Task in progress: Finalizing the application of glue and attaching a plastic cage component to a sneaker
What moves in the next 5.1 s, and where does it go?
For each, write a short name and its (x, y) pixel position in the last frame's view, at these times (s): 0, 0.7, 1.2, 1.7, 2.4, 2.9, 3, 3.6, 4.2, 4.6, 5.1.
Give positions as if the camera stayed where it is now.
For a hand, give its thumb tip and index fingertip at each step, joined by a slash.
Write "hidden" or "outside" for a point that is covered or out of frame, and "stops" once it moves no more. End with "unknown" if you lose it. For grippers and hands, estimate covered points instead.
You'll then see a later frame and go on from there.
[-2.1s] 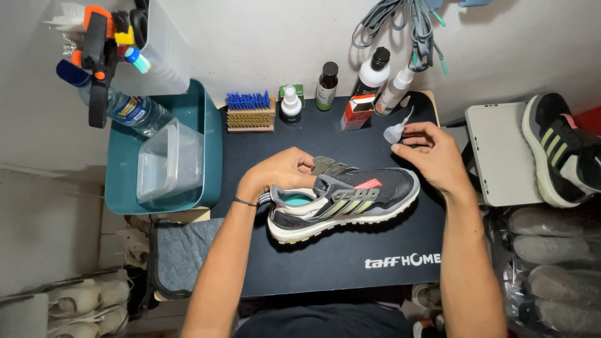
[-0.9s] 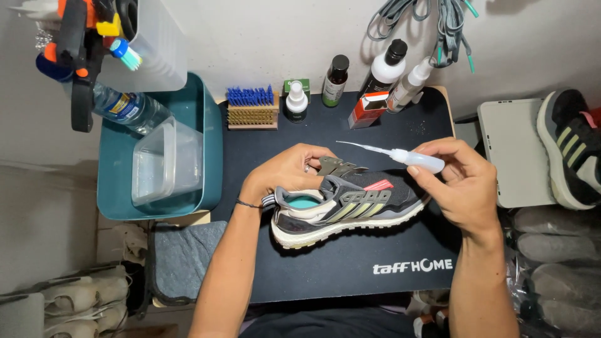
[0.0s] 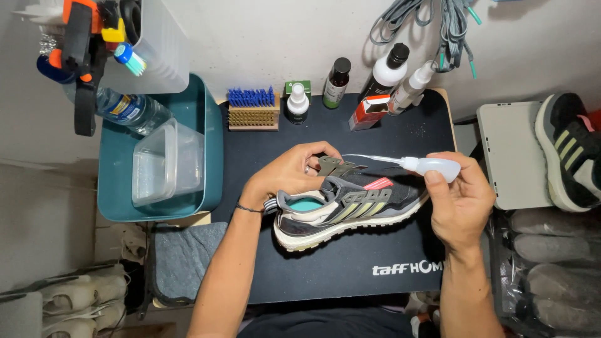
small glue bottle with thin nozzle: (430, 167) (415, 185) (408, 187) stops
left hand: (331, 180)/(341, 166) (322, 178)/(340, 159) (324, 179)/(340, 158) (325, 178)/(340, 158) (324, 178)/(340, 158) (329, 182)/(332, 157) stops
right hand: (430, 171)/(435, 160) (414, 188)/(420, 177) (405, 190)/(412, 179) (403, 192)/(412, 181) stops

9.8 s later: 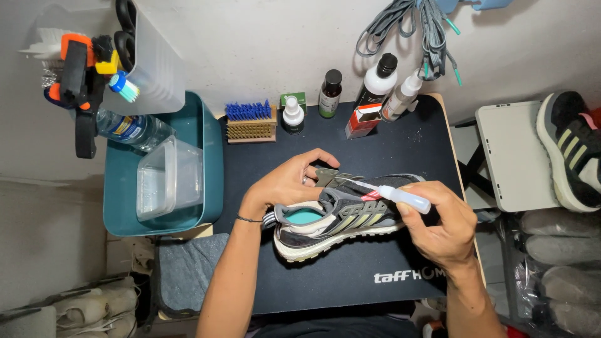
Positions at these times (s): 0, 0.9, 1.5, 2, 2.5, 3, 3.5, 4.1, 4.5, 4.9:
grey and black striped sneaker: (347, 214) (351, 218) (351, 218) (351, 217) (350, 214) (353, 214) (347, 219) (323, 221) (315, 224) (310, 224)
small glue bottle with thin nozzle: (405, 198) (435, 166) (404, 139) stops
left hand: (325, 193)/(330, 167) (331, 199)/(337, 174) (332, 201)/(336, 174) (332, 200)/(336, 174) (331, 201)/(336, 172) (308, 207)/(305, 175) (329, 234)/(309, 218) (300, 235)/(267, 190) (292, 226)/(277, 171) (285, 226)/(274, 168)
right hand: (400, 198)/(406, 188) (424, 175)/(435, 162) (398, 147)/(410, 134) (436, 161)/(416, 163) (413, 187)/(399, 170) (411, 191)/(399, 173) (412, 208)/(404, 184) (375, 247)/(389, 222) (355, 265)/(370, 228) (335, 266)/(343, 207)

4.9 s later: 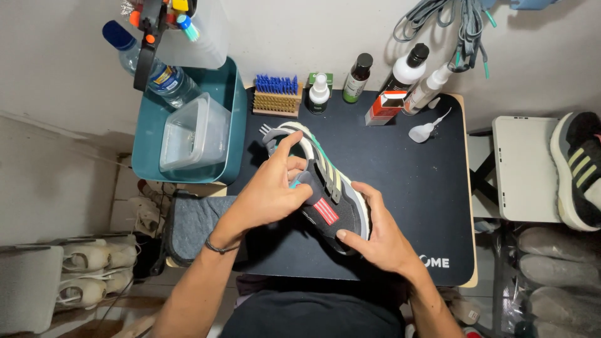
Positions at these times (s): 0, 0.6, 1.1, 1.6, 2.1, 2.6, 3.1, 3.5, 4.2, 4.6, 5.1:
grey and black striped sneaker: (322, 191) (324, 195) (322, 195) (323, 189) (326, 188) (332, 192) (329, 202) (330, 204) (343, 190) (337, 190) (336, 188)
left hand: (301, 186)/(297, 134) (314, 196)/(322, 138) (313, 203)/(327, 136) (308, 185)/(326, 128) (308, 179)/(322, 121) (303, 186)/(321, 126) (311, 176)/(324, 119) (310, 171)/(339, 120) (321, 171)/(333, 143) (321, 172)/(330, 147) (322, 170)/(327, 148)
right hand: (340, 234)/(354, 182) (352, 205)/(348, 177) (352, 192)/(341, 173) (350, 182)/(335, 165) (350, 155)/(330, 147) (349, 154)/(346, 130) (364, 151)/(353, 129) (380, 142)/(356, 127) (393, 146)/(382, 137) (389, 145)/(376, 137) (386, 146)/(374, 138)

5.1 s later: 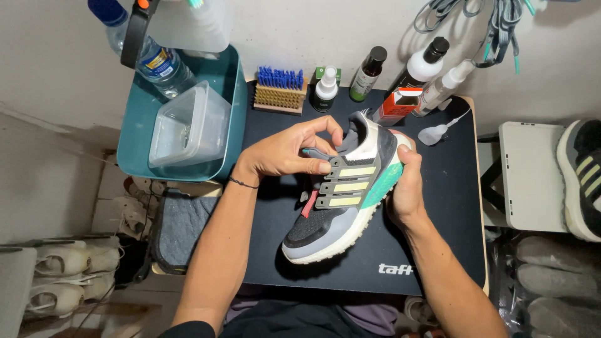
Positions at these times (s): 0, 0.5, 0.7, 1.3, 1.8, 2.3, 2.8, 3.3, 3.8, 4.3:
grey and black striped sneaker: (346, 191) (340, 190) (338, 192) (336, 193) (336, 193) (328, 204) (331, 204) (335, 196) (340, 192) (334, 186)
left hand: (332, 169)/(338, 146) (328, 167)/(330, 147) (328, 170)/(329, 150) (330, 172)/(330, 155) (334, 165)/(332, 152) (343, 127)/(347, 147) (368, 136)/(364, 152) (326, 183)/(307, 139) (338, 221)/(307, 175) (331, 209)/(310, 175)
right hand: (401, 146)/(385, 138) (397, 148)/(381, 138) (395, 151)/(386, 137) (390, 153)/(396, 139) (390, 151)/(389, 141) (380, 157)/(384, 141) (378, 167)/(372, 164) (383, 170)/(380, 177) (381, 177)/(386, 167) (354, 163)/(351, 160)

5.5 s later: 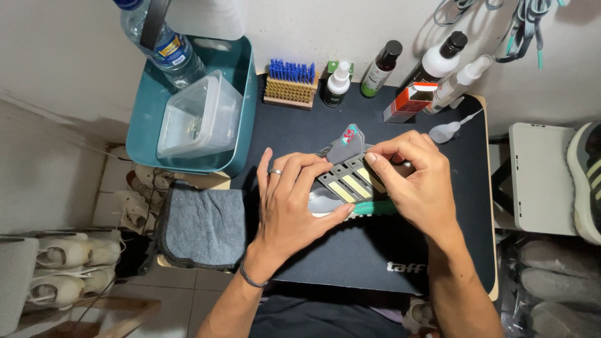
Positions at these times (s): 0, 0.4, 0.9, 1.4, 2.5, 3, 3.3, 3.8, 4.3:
grey and black striped sneaker: (349, 180) (350, 181) (350, 179) (349, 179) (354, 175) (356, 171) stops
left hand: (353, 202)/(330, 169) (353, 203)/(330, 170) (353, 201)/(330, 169) (354, 201)/(331, 170) (353, 199)/(330, 161) (347, 195)/(333, 151) (356, 191)/(331, 145) (354, 194)/(333, 143) (358, 190)/(333, 148)
right hand: (370, 154)/(369, 156) (370, 156)/(368, 158) (370, 155)/(367, 156) (370, 156)/(368, 157) (390, 163)/(387, 159) (375, 183)/(384, 152) (375, 183)/(384, 152) (383, 171)/(385, 155) (381, 179)/(384, 153)

